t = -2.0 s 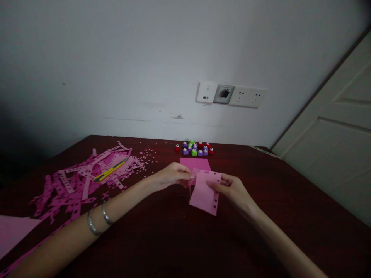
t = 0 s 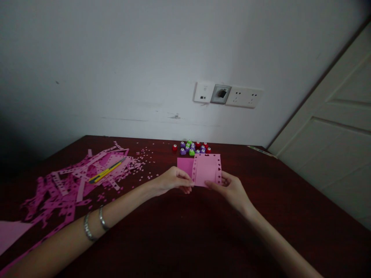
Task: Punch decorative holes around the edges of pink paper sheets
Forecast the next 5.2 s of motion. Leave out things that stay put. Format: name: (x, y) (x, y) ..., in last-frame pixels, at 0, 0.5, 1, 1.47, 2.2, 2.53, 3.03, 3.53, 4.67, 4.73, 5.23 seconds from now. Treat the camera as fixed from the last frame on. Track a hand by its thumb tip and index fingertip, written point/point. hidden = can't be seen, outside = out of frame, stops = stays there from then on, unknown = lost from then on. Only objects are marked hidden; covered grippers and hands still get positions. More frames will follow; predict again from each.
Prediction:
small light pink paper sheet: (206, 171) (206, 177) (204, 194) (201, 214) (209, 192) (212, 181) (207, 181) (221, 171) (194, 176) stops
perforated pink paper border strip: (194, 170) (194, 180) (190, 194) (186, 211) (190, 177) (201, 192) (193, 170) (190, 164) (110, 154) (106, 154) hidden
left hand: (194, 185)/(193, 188) (185, 186)/(187, 185) (195, 181)/(194, 181) (205, 188)/(201, 191) (196, 192)/(194, 196) (196, 179)/(192, 190) (194, 179)/(193, 183) (186, 172)/(185, 177) unknown
right hand: (206, 183)/(206, 175) (211, 189)/(208, 182) unknown

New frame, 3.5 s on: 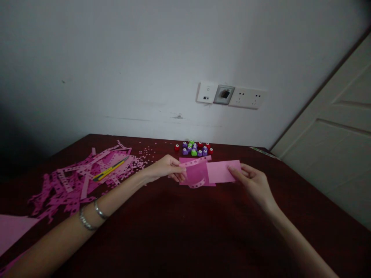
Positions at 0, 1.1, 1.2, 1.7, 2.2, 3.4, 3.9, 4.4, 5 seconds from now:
small light pink paper sheet: (223, 171) (196, 176) stops
perforated pink paper border strip: (192, 164) (114, 153) (110, 152) hidden hidden hidden hidden hidden hidden
red craft punch: (177, 148) (177, 148) (177, 148) (177, 148) (177, 148) (177, 146) (176, 145) (183, 138) (202, 158)
right hand: (227, 168)/(225, 167) (201, 172)/(206, 176) (201, 173)/(205, 176) (213, 166)/(212, 170) (218, 165)/(218, 166) (219, 165)/(219, 167) (219, 165)/(219, 167) (219, 165)/(219, 166) (209, 163)/(206, 158)

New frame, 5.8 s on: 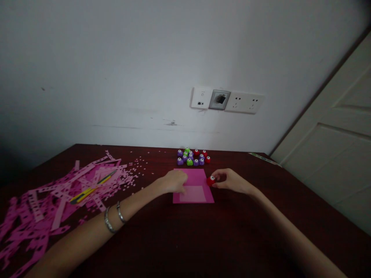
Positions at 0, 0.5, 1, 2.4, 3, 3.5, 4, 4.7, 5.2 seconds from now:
small light pink paper sheet: (192, 194) (192, 195) (191, 187) (194, 186) (195, 188) (196, 189) (195, 188) (196, 188) (194, 190)
red craft punch: (211, 181) (211, 184) (211, 182) (207, 181) (206, 183) stops
left hand: (185, 193)/(185, 187) (183, 192)/(183, 189) (183, 181)/(184, 181) (185, 181)/(186, 180) (187, 182)/(188, 182) (193, 185)/(193, 182) (207, 218)/(200, 191) (210, 215)/(202, 190) (199, 177)/(195, 183)
right hand: (212, 185)/(210, 181) (214, 189)/(211, 184) (213, 187)/(210, 183) (210, 185)/(206, 181) (208, 187)/(205, 183) (207, 188)/(204, 184) (208, 187)/(205, 183) (208, 186)/(206, 181) (204, 176)/(209, 183)

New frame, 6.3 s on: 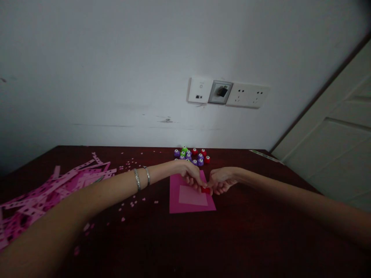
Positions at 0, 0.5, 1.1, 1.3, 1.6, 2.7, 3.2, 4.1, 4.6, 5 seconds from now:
red craft punch: (206, 190) (205, 189) (205, 190) (205, 190) (206, 191) (204, 189) (204, 189) (204, 189) (204, 189) (210, 183)
right hand: (208, 191)/(212, 195) (203, 191)/(205, 191) (205, 191)/(208, 192) (206, 191)/(210, 192) (206, 192)/(212, 194) (207, 192)/(203, 187) (207, 192)/(203, 187) (207, 192)/(203, 187) (208, 192)/(205, 187) (213, 187)/(210, 181)

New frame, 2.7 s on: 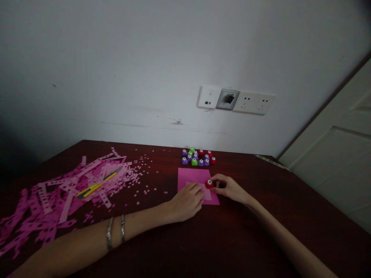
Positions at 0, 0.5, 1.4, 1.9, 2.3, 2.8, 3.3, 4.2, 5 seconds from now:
red craft punch: (209, 184) (209, 184) (209, 183) (210, 184) (215, 179) (223, 175) (225, 176) stops
purple craft punch: (184, 161) (184, 161) (184, 161) (184, 161) (184, 161) (184, 161) (184, 161) (184, 160) (190, 149)
left hand: (203, 201)/(205, 197) (201, 201)/(205, 197) (200, 202)/(205, 198) (200, 202)/(206, 198) (200, 203)/(205, 198) (199, 200)/(203, 195) (198, 199)/(203, 193) (184, 164)/(182, 160) (190, 152)/(188, 150)
right hand: (212, 188)/(208, 183) (212, 188)/(208, 183) (212, 187)/(209, 183) (212, 187)/(210, 184) (217, 183)/(215, 179) (224, 178)/(223, 174) (227, 179)/(225, 174) (224, 175)/(222, 176) (226, 174)/(222, 175)

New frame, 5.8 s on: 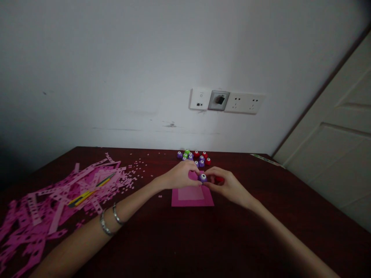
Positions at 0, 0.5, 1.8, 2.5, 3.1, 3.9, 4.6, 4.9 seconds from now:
small light pink paper sheet: (191, 193) (191, 192) (190, 181) (194, 189) (195, 189) (195, 190) (195, 192) (195, 193)
purple craft punch: (203, 178) (213, 182) (211, 184) (209, 185) (208, 186) (207, 187) stops
left hand: (202, 184)/(203, 180) (181, 183)/(181, 183) (179, 179)/(181, 181) (183, 184)/(184, 183) (183, 184)/(185, 184) (183, 185)/(185, 185) (184, 186)/(186, 187) (185, 187)/(188, 184)
right hand: (206, 184)/(201, 177) (215, 186)/(213, 183) (214, 188)/(211, 185) (212, 189)/(208, 185) (210, 190)/(207, 187) (210, 191)/(207, 187) (207, 192)/(204, 188) (208, 192)/(204, 188)

